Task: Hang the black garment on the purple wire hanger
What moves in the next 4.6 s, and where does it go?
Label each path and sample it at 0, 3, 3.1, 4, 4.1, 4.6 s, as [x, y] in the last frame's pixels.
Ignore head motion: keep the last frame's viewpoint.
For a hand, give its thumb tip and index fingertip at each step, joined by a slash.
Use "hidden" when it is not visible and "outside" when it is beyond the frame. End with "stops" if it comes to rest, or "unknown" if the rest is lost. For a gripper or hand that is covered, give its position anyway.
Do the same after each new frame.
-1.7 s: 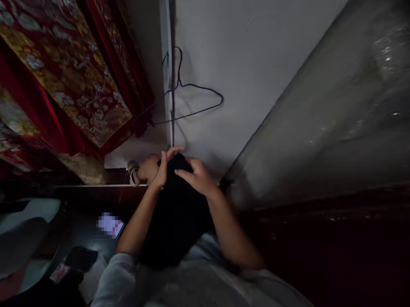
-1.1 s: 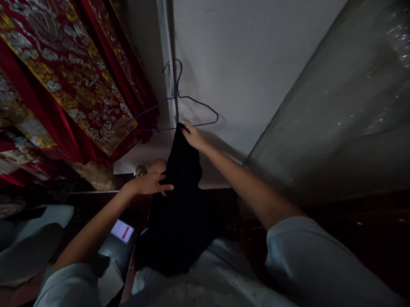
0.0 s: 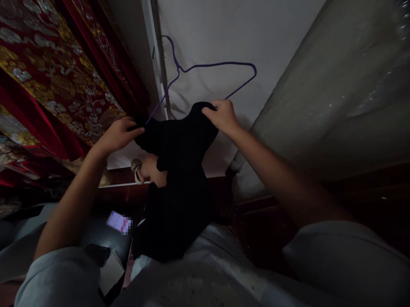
black garment: [181, 171] [170, 155] [169, 150] [170, 149] [173, 151] [171, 149]
purple wire hanger: [189, 87] [143, 104] [147, 92] [160, 99] stops
left hand: [144, 129]/[137, 138] [113, 82]/[117, 92] [93, 73]/[105, 76] [167, 160]/[168, 153] [174, 164]/[166, 150] [173, 169]/[172, 162]
right hand: [202, 110]/[209, 116] [203, 74]/[202, 89] [206, 62]/[204, 78] unknown

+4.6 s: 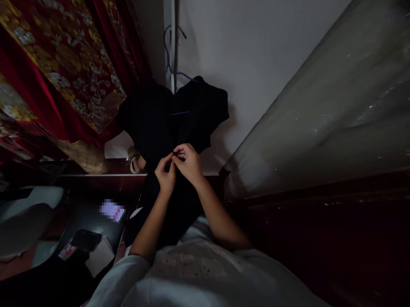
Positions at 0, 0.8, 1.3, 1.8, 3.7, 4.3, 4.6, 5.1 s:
black garment: [173, 141] [171, 142] [173, 140] [170, 141] [178, 139] [181, 178] [176, 189] [169, 165]
left hand: [173, 161]/[173, 154] [172, 162]/[174, 156] [179, 162]/[169, 155] [178, 162]/[172, 160] [145, 133]/[149, 136] [194, 137]/[192, 139] [187, 143]/[190, 149] [149, 151]/[139, 155]
right hand: [175, 158]/[175, 153] [172, 159]/[175, 157] [180, 156]/[179, 156] [182, 132]/[181, 134] [171, 146]/[174, 149] [174, 154]/[181, 137] [183, 165]/[188, 168] [190, 105]/[192, 107]

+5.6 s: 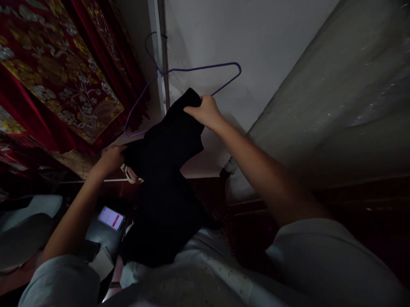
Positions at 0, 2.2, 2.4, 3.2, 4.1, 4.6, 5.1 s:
black garment: [165, 171] [181, 126] [174, 153] [171, 133] [163, 155] [162, 153] [161, 151]
purple wire hanger: [170, 88] [128, 68] [117, 70] [193, 65] [164, 81] stops
left hand: [122, 150]/[125, 148] [124, 87]/[117, 97] [124, 96]/[124, 101] [104, 106]/[124, 116] [149, 166]/[148, 164] [148, 182]/[145, 185] unknown

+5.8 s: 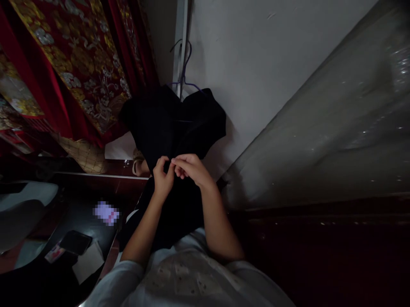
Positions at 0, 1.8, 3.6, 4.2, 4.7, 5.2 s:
black garment: [173, 145] [181, 156] [179, 164] [185, 149] [193, 145] [187, 144]
purple wire hanger: [183, 90] [183, 90] [207, 86] [192, 88] [190, 85] [185, 70]
right hand: [170, 159]/[171, 167] [181, 149]/[183, 156] [209, 115]/[219, 122] [248, 100]/[245, 94] unknown

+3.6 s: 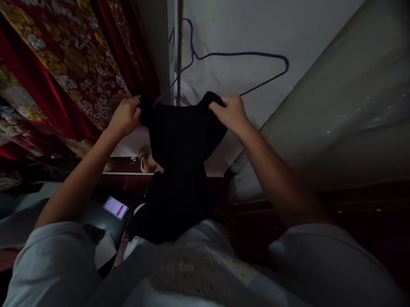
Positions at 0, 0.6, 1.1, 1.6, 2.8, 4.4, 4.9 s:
black garment: [181, 158] [186, 142] [194, 138] [188, 137] [152, 160] [179, 145] [177, 143]
purple wire hanger: [202, 75] [187, 78] [185, 75] [179, 60] [129, 117] [176, 88] [176, 88]
left hand: [143, 108]/[147, 108] [156, 95]/[158, 92] [148, 101]/[149, 104] [135, 101]/[134, 102] [128, 123]/[139, 123] [182, 156]/[178, 156] [178, 160]/[173, 153]
right hand: [208, 105]/[219, 112] [249, 84]/[247, 78] unknown

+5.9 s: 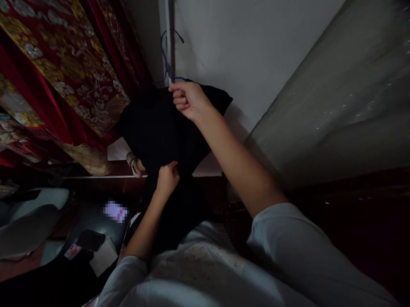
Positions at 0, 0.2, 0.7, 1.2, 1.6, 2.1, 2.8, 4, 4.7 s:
black garment: [172, 145] [179, 154] [172, 156] [175, 159] [179, 178] [173, 177] [173, 162] [174, 158] [186, 141]
purple wire hanger: [167, 81] [167, 81] [167, 81] [167, 81] [167, 81] [167, 81] [167, 81] [183, 90] [178, 85]
left hand: [174, 168]/[182, 167] [175, 138]/[175, 128] [155, 87]/[153, 90] unknown
right hand: [170, 84]/[174, 88] [173, 91]/[174, 98] [171, 112]/[177, 115] [179, 148]/[183, 154] [177, 153]/[182, 137] [188, 114]/[188, 123] [180, 109]/[181, 112] [193, 116]/[200, 119] [235, 85]/[245, 70]

